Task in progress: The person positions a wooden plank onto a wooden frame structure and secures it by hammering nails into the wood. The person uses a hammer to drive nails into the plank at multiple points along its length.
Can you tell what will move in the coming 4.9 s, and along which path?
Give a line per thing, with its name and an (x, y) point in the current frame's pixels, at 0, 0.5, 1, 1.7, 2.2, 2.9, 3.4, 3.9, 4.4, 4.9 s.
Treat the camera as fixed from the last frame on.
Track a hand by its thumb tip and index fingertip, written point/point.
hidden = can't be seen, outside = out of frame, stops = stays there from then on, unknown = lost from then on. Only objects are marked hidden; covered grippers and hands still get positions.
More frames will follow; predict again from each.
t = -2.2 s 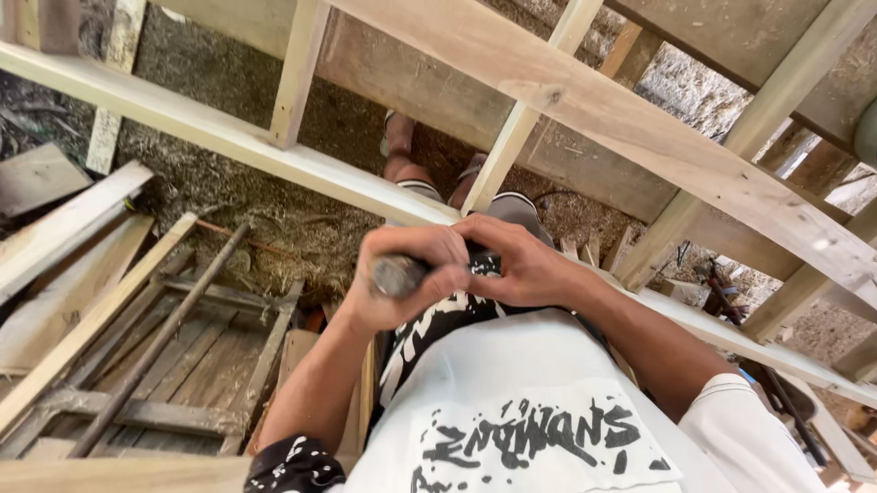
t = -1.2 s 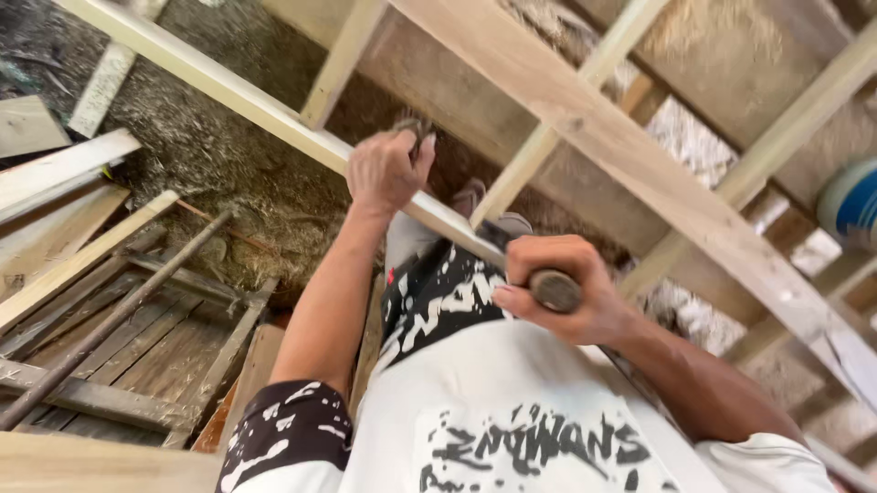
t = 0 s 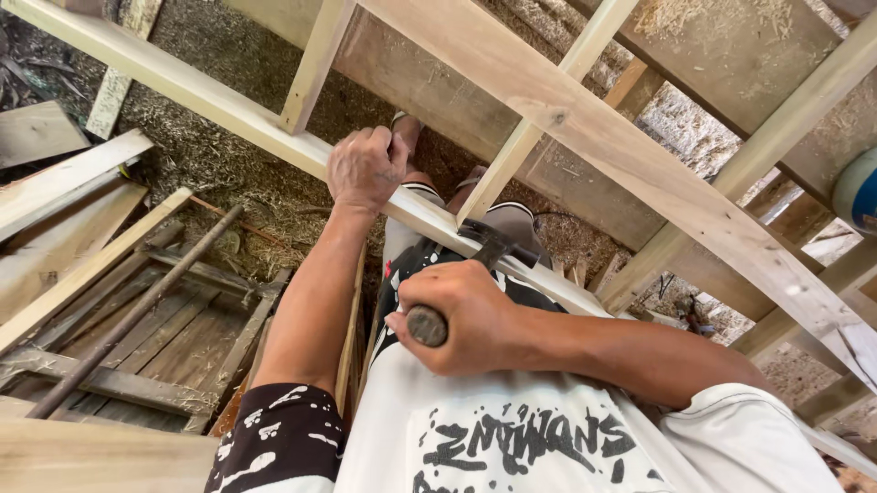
dark metal claw hammer: (473, 271) (471, 258) (422, 180) (362, 141) (316, 112) (326, 89) (430, 173) (444, 152) stops
left hand: (398, 138)/(386, 150) (392, 134)/(380, 148) (391, 141)/(352, 116) (371, 129)/(335, 102) (382, 102)/(361, 91) (386, 132)/(364, 97) (411, 166)/(400, 155) (413, 174)/(396, 177) (409, 178)/(393, 179) (404, 174)/(396, 158)
right hand: (400, 324)/(429, 324) (369, 314)/(392, 309) (331, 119)/(339, 127) (306, 98)/(334, 109) (287, 133)/(309, 139) (290, 92)/(317, 74) (304, 90)/(347, 90) (377, 54)/(392, 48) (378, 33)/(399, 33) (377, 37)/(404, 41)

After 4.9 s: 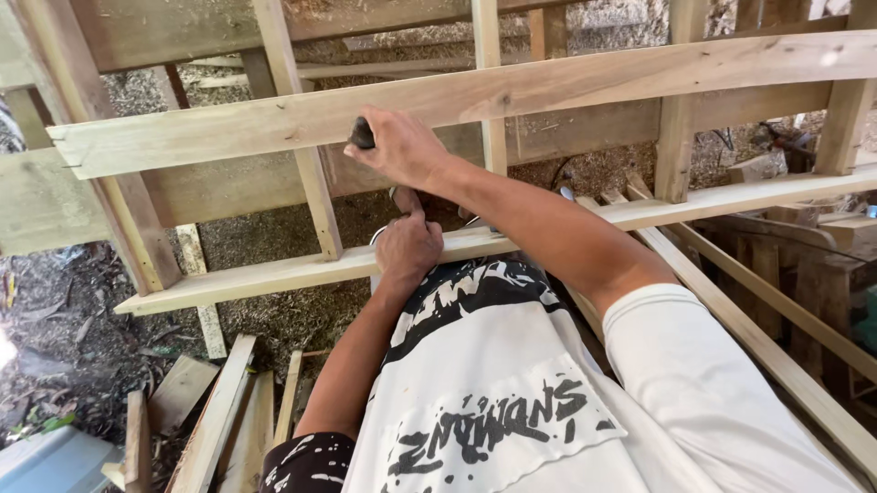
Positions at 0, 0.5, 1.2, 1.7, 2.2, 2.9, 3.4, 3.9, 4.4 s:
dark metal claw hammer: (445, 185) (499, 213) (484, 216) (439, 185) (494, 220) (547, 194) (534, 209) (510, 201) (562, 102)
left hand: (431, 223)/(417, 217) (437, 225)/(425, 233) (443, 241)/(432, 237) (433, 226)/(422, 226) (435, 227)/(424, 228) (441, 239)/(427, 238) (437, 240)/(426, 236) (437, 250)/(425, 240) (436, 241)/(428, 239)
right hand: (346, 151)/(364, 139) (398, 226)/(427, 212) (395, 270)/(407, 255) (368, 180)/(370, 173) (429, 287)/(445, 273) (527, 208)/(532, 223) (472, 269)/(489, 276) (430, 239)/(446, 235) (531, 41)/(546, 47)

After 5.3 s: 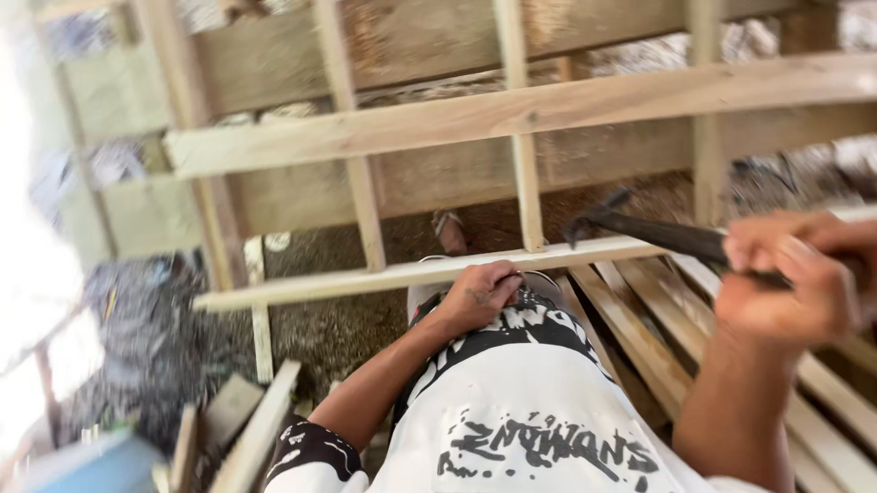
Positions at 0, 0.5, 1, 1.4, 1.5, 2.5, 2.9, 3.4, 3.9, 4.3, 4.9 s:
dark metal claw hammer: (671, 238) (733, 304) (752, 347) (733, 375) (751, 380) outside outside outside outside outside outside
left hand: (520, 282)/(523, 285) (328, 379)/(321, 382) (569, 302)/(584, 259) (639, 279)/(640, 264) (646, 275)/(642, 263) outside outside outside outside outside outside
right hand: (802, 258)/(798, 272) (825, 318)/(832, 328) (814, 387)/(820, 396) outside outside outside outside outside outside outside outside

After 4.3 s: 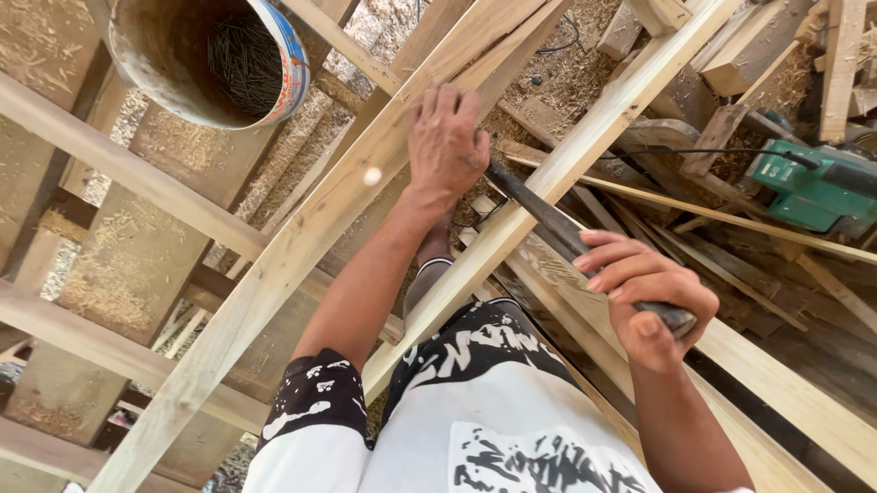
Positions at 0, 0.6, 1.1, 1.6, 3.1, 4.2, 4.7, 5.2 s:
dark metal claw hammer: (555, 229) (528, 178) (495, 151) (605, 174) (485, 239) (540, 238) (596, 218) (615, 163)
left hand: (477, 132)/(473, 116) (489, 90)/(488, 77) (426, 116)/(434, 103) (503, 212)/(500, 191) (515, 219)/(503, 199) (485, 215)/(511, 176) (490, 198)/(517, 149) (503, 152)/(506, 143)
right hand: (642, 326)/(616, 298) (531, 221)/(530, 237) (484, 111)/(484, 124) (743, 108)/(716, 153) (412, 342)/(406, 336) (456, 306)/(480, 319) (537, 285)/(570, 294) (674, 150)/(693, 154)

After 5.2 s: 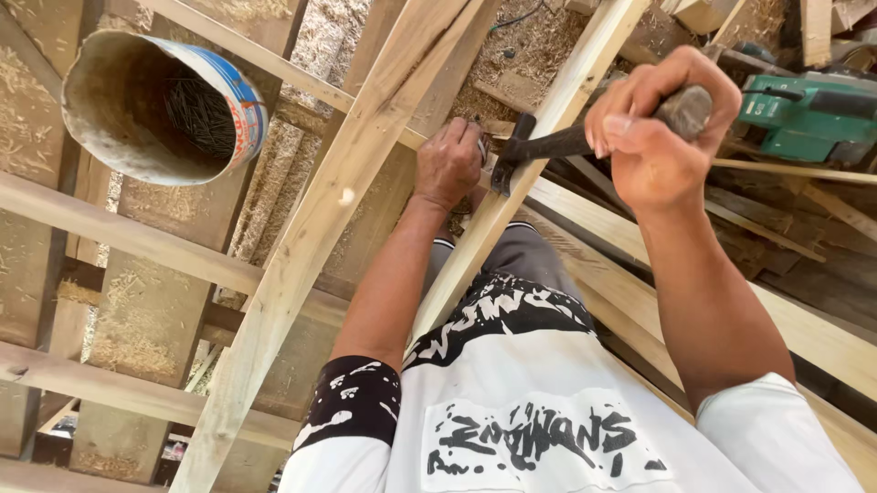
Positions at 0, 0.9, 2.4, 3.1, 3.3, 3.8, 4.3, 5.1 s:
dark metal claw hammer: (570, 141) (491, 192) (448, 215) (432, 199) (433, 190) (447, 185) (481, 189) (496, 220)
left hand: (475, 139)/(477, 129) (466, 131)/(475, 110) (453, 227)/(451, 201) (436, 210)/(440, 184) (423, 200)/(428, 169) (425, 189)/(435, 154) (377, 137)/(369, 140) (383, 126)/(379, 130)
right hand: (624, 119)/(643, 119) (415, 255)/(443, 266) (335, 281)/(335, 277) (332, 261)/(325, 252) (316, 253)/(322, 243) (359, 254)/(369, 242) (442, 297)/(445, 283) (508, 365)/(486, 345)

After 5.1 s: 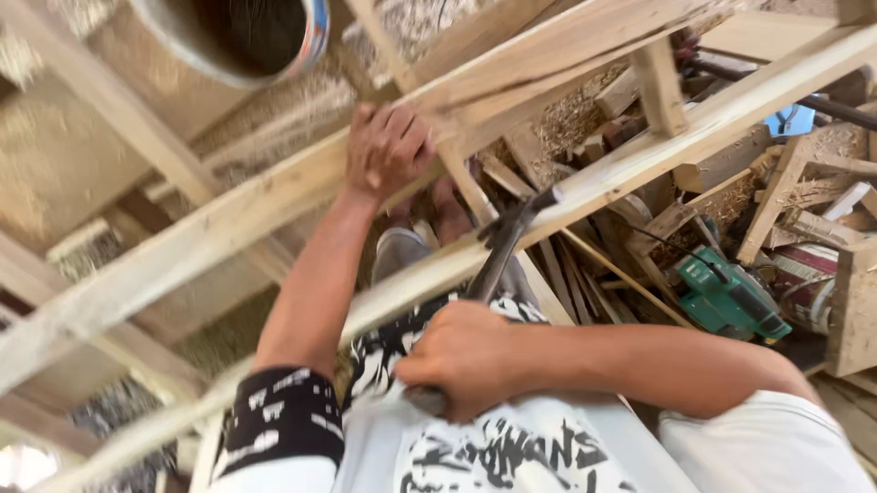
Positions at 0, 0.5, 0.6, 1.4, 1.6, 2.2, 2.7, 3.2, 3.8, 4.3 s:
dark metal claw hammer: (488, 277) (532, 269) (545, 268) (621, 172) (616, 173) (596, 151) (587, 148) (604, 116) (627, 71) (686, 164)
left hand: (423, 130)/(417, 131) (429, 124)/(424, 123) (433, 122)/(427, 128) (429, 124)/(424, 123) (426, 129)/(423, 124) (428, 132)/(423, 131) (433, 127)/(426, 130) (432, 117)/(428, 114) (429, 128)/(424, 128) (434, 131)/(427, 131)
right hand: (437, 408)/(428, 383) (541, 320)/(558, 325) (587, 293)/(613, 296) (743, 103)/(746, 115) (757, 97)/(760, 117) (729, 18)/(720, 29) outside/(697, 29) unknown

